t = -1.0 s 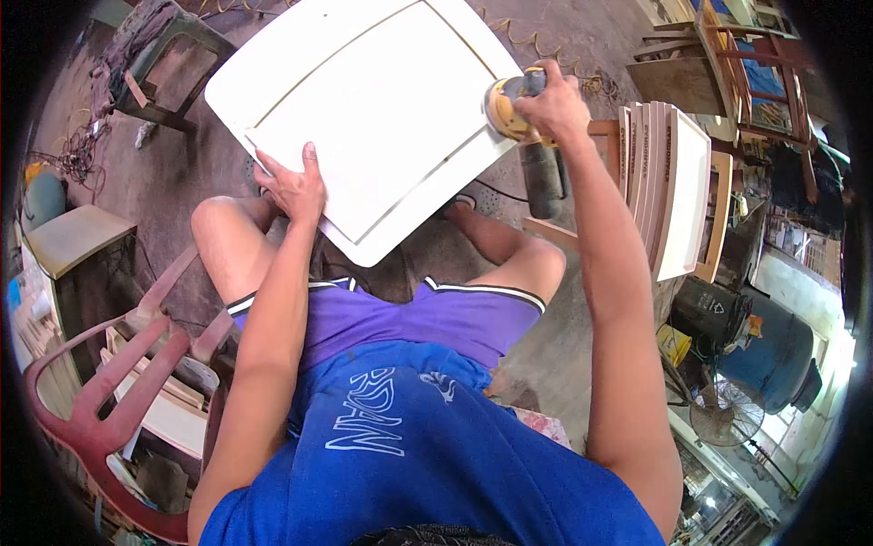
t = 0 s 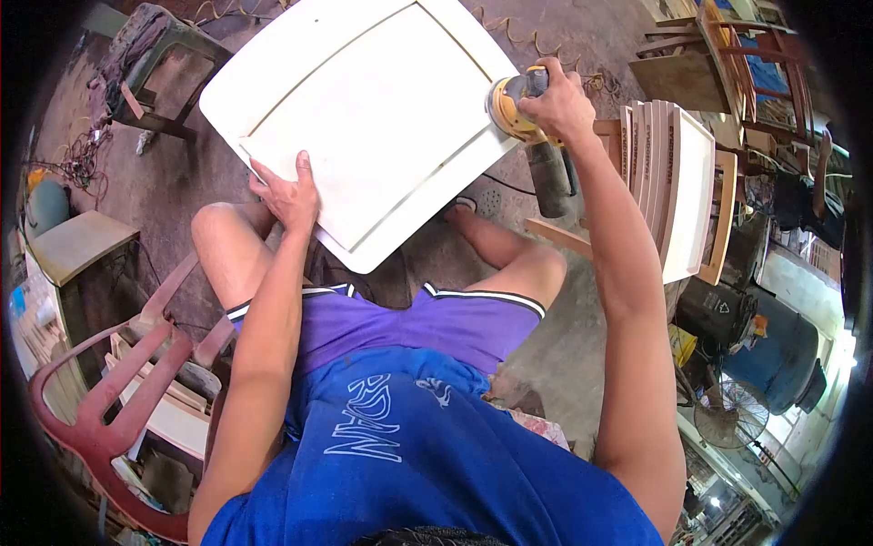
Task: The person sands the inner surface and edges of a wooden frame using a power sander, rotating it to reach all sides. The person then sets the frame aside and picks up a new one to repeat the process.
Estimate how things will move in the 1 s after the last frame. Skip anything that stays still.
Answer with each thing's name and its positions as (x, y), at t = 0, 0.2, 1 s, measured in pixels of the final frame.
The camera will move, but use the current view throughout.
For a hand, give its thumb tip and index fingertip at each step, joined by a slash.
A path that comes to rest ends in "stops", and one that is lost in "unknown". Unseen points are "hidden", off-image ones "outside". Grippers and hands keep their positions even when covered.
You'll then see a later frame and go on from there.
yellow and black power sander: (520, 108) (525, 96) (459, 143)
right hand: (527, 98)/(544, 63) (528, 87)/(546, 52) (452, 150)/(472, 109)

